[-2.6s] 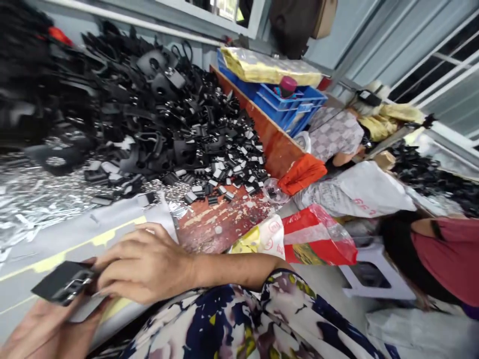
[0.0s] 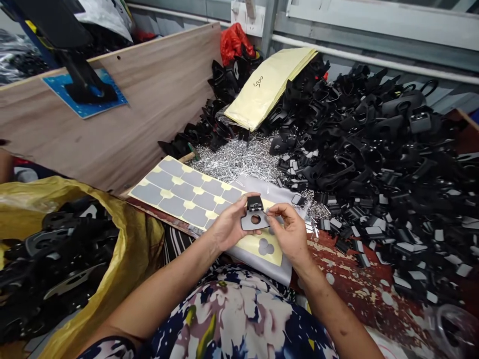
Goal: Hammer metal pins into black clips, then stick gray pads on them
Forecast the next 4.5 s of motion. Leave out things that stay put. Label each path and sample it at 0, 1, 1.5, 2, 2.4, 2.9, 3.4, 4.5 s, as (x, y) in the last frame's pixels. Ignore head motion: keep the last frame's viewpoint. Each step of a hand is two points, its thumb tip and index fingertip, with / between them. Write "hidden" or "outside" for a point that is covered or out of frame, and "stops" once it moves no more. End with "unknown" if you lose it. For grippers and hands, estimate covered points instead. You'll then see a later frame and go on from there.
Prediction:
black clip: hidden hidden hidden (328, 180) (269, 232) (272, 246) (246, 214) (257, 218)
gray adhesive pad: (279, 215) (279, 215) (279, 215) (279, 215) (279, 215) (276, 216) (279, 224) (256, 226)
left hand: (248, 196)/(259, 195) (260, 220)/(251, 202) unknown
right hand: (268, 216)/(270, 212) (264, 225)/(274, 211) (289, 209)/(281, 207) (339, 188)/(329, 184) (294, 229)/(285, 223) (286, 224)/(279, 216) (292, 221)/(298, 210) (270, 220)/(272, 216)

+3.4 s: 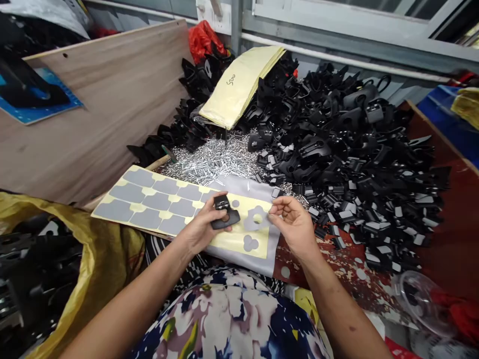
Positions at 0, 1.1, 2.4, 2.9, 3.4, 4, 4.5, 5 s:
yellow backing sheet of gray pads: (186, 210) (186, 210) (198, 210) (224, 222) stops
black clip: (224, 212) (234, 215) hidden hidden hidden hidden hidden hidden
black clip: hidden hidden hidden (372, 185) (267, 202) (258, 206) (248, 214) (249, 217)
gray adhesive pad: (257, 218) (236, 223) hidden hidden hidden hidden hidden hidden
gray adhesive pad: (246, 234) (246, 234) (246, 234) (246, 234) (246, 234) (246, 234) (258, 230) (251, 224)
right hand: (268, 214)/(273, 203) (248, 216)/(250, 212) (244, 245)/(242, 220) (361, 190)/(367, 178) (274, 218)/(271, 214) (261, 248)/(254, 246) (271, 222)/(275, 221) (264, 217)/(266, 218)

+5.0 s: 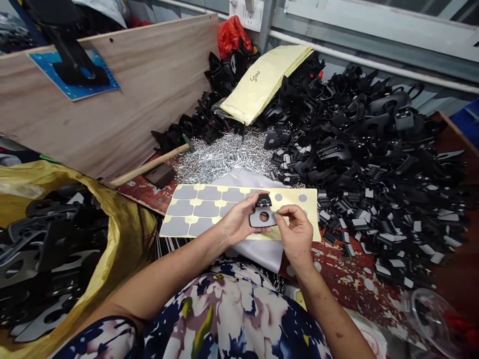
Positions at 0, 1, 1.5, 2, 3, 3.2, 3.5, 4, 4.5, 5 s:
black clip: hidden hidden (331, 154) (280, 195) (243, 204) (247, 206) (246, 206) (246, 207) (238, 207) hidden
gray adhesive pad: (260, 211) (260, 211) (260, 211) (260, 211) (260, 221) (250, 216) (248, 215) (246, 215) (243, 218) hidden
left hand: (260, 194)/(268, 194) (266, 219)/(261, 199) unknown
right hand: (276, 213)/(279, 214) (264, 222)/(277, 206) (339, 161)/(333, 143) (291, 195)/(288, 182) (271, 214)/(275, 205) (262, 209)/(265, 204) (260, 209)/(262, 204) (261, 211)/(260, 208) (251, 218)/(250, 201) (267, 199)/(264, 195)

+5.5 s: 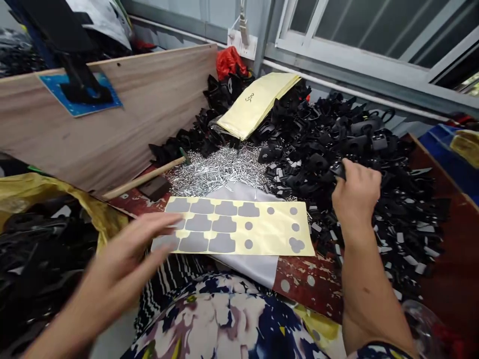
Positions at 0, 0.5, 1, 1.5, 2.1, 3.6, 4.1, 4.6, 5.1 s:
black clip: (338, 173) (228, 212) (226, 205) (229, 207) (238, 216) hidden hidden hidden hidden
black clip: hidden hidden hidden hidden hidden (342, 181) (257, 226) (237, 212) (232, 213)
gray adhesive pad: (249, 209) (249, 209) (249, 209) (255, 233) (241, 223) hidden hidden hidden hidden
gray adhesive pad: (222, 243) (222, 243) (222, 243) (222, 243) (222, 243) (222, 243) (222, 247) (222, 251) (245, 231)
right hand: (332, 178)/(334, 161) (261, 215)/(253, 208) (262, 216)/(257, 211) (262, 223)/(266, 216) (252, 214)/(254, 212) (336, 179)/(343, 175) (277, 213)/(270, 201) (239, 253)/(231, 254) (257, 226)/(259, 218)

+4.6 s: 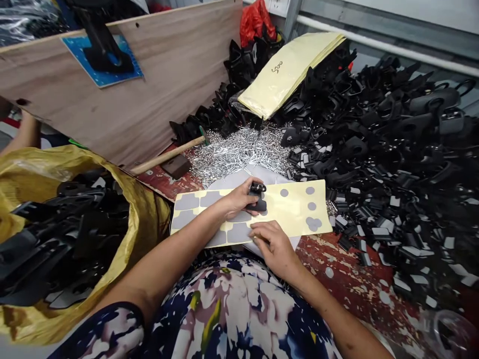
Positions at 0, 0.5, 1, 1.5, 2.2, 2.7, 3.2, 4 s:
black clip: hidden hidden hidden hidden hidden (344, 164) (239, 197) (238, 186)
gray adhesive pad: (239, 233) (264, 217) (258, 213) (256, 213) hidden hidden hidden hidden
gray adhesive pad: (242, 212) (242, 212) (242, 212) (242, 212) (242, 212) (242, 212) (242, 217) (244, 228)
left hand: (261, 200)/(262, 182) (260, 191)/(261, 182) (256, 188)/(265, 189) (258, 194)/(264, 188) unknown
right hand: (257, 237)/(249, 238) (279, 213)/(281, 206) (271, 209)/(272, 203) (271, 209)/(270, 207) (277, 201)/(273, 192) (349, 168)/(338, 163) (265, 213)/(256, 206) (263, 230)/(260, 226)

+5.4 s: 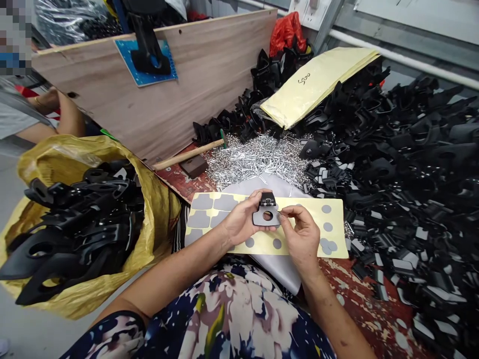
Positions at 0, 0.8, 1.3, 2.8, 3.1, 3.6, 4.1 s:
yellow backing sheet of gray pads: (266, 225) (266, 225) (255, 238) (211, 236) (211, 236) (266, 242) (300, 230)
yellow woven sack of clips: (86, 224) (86, 224) (86, 224) outside (3, 288) (64, 268) (64, 268)
left hand: (264, 193)/(271, 193) (274, 218)/(267, 198) unknown
right hand: (281, 214)/(283, 212) (275, 221)/(294, 206) (203, 250)/(196, 248) (48, 316)/(77, 319) (49, 335)/(78, 330) (219, 255)/(210, 243) (269, 235)/(274, 209)

